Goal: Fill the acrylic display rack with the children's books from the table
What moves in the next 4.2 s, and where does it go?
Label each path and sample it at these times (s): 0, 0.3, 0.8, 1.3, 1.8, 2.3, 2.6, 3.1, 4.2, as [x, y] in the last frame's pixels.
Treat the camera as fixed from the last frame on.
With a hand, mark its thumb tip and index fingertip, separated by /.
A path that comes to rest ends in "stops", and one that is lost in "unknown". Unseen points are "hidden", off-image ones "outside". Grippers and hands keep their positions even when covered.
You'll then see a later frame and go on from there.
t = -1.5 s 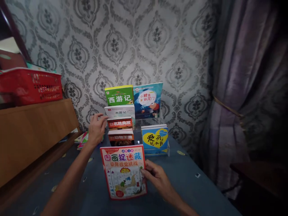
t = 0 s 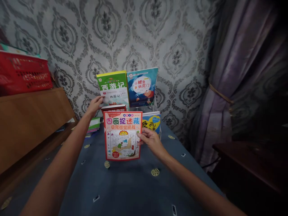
red-bordered picture puzzle book: [123, 136] [117, 125] [116, 112] [116, 111] [114, 95] [114, 95] [114, 93] [113, 86] [114, 84]
left hand: [104, 98]/[105, 97] [106, 99]/[106, 97] [101, 96]/[105, 100] [105, 104]/[105, 104] [101, 90]/[101, 91] [102, 91]/[101, 88] [104, 92]/[101, 91] [104, 90]/[104, 88] [106, 91]/[106, 90]
right hand: [136, 134]/[135, 133] [128, 122]/[129, 121] [122, 107]/[126, 107] [123, 106]/[127, 106] [121, 90]/[124, 90] [121, 90]/[125, 90] [121, 87]/[125, 87] [121, 82]/[124, 81] [124, 82]/[125, 82]

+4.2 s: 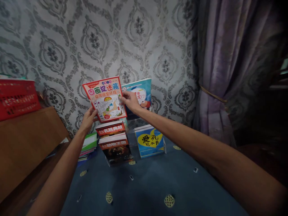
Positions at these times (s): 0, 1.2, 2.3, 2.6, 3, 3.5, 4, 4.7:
red-bordered picture puzzle book: [107, 100] [111, 118] [111, 116] [111, 117] [121, 116] [140, 111] stops
left hand: [99, 109]/[99, 106] [102, 123]/[100, 122] [103, 124]/[103, 122] [102, 126]/[103, 122] [101, 127]/[103, 125] [103, 125]/[103, 125] [100, 129]/[103, 126] [102, 126]/[102, 128]
right hand: [118, 97]/[119, 98] [125, 115]/[124, 116] [127, 119]/[118, 107] [122, 117]/[119, 114] [130, 108]/[129, 109] [150, 103]/[149, 102] [151, 103]/[148, 102] [149, 105]/[148, 104]

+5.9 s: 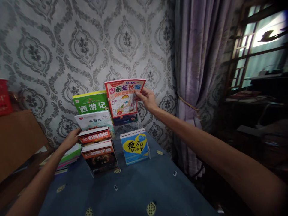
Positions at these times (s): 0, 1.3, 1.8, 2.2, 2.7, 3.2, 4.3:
red-bordered picture puzzle book: [124, 98] [123, 98] [123, 98] [124, 101] [124, 105] [123, 108] [123, 108]
left hand: [81, 137]/[88, 133] [78, 116]/[78, 115] [115, 105]/[112, 107] [115, 107]/[113, 107] [113, 91]/[111, 85] [108, 92]/[111, 92] [110, 95]/[111, 94]
right hand: [135, 92]/[134, 91] [136, 92]/[133, 92] [137, 91]/[134, 91] [137, 95]/[135, 94] [132, 97]/[131, 98] [133, 100]/[134, 102] [132, 91]/[132, 96]

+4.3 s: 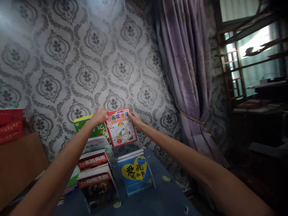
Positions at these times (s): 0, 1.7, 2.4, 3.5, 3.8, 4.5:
green-bordered picture puzzle book: [74, 178] [74, 178] [74, 178] [59, 187] [60, 186] [58, 186]
left hand: [107, 117]/[108, 115] [86, 119]/[86, 113] [60, 196]/[59, 186] [64, 199]/[60, 195] [61, 200]/[61, 193] [53, 204]/[60, 195]

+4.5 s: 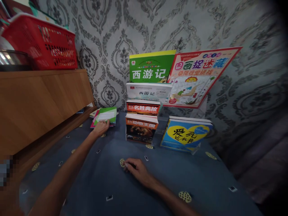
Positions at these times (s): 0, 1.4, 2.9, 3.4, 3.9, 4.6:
green-bordered picture puzzle book: [106, 116] [130, 179] [128, 170] [124, 181] [121, 181] [136, 190]
left hand: [105, 125]/[107, 122] [116, 161]/[121, 154] [127, 174]/[131, 164] [129, 207]/[135, 183] [128, 177]/[126, 183] [117, 162]/[116, 156]
right hand: [124, 163]/[124, 171] [125, 166]/[120, 159] [139, 184]/[135, 176] outside/[137, 188] [149, 191]/[147, 186] [149, 179]/[152, 186]

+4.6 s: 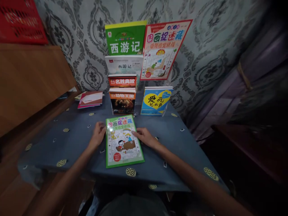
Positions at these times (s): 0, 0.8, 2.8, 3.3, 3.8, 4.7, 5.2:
green-bordered picture puzzle book: [122, 140] [123, 144] [126, 130] [134, 130] [138, 127] [139, 127] [140, 124]
left hand: [107, 126]/[106, 124] [109, 136]/[111, 125] unknown
right hand: [130, 131]/[134, 137] [126, 135]/[130, 126] [141, 133]/[134, 131] [152, 127]/[141, 125] [154, 125]/[145, 123] [156, 123]/[146, 122] [154, 121]/[146, 122]

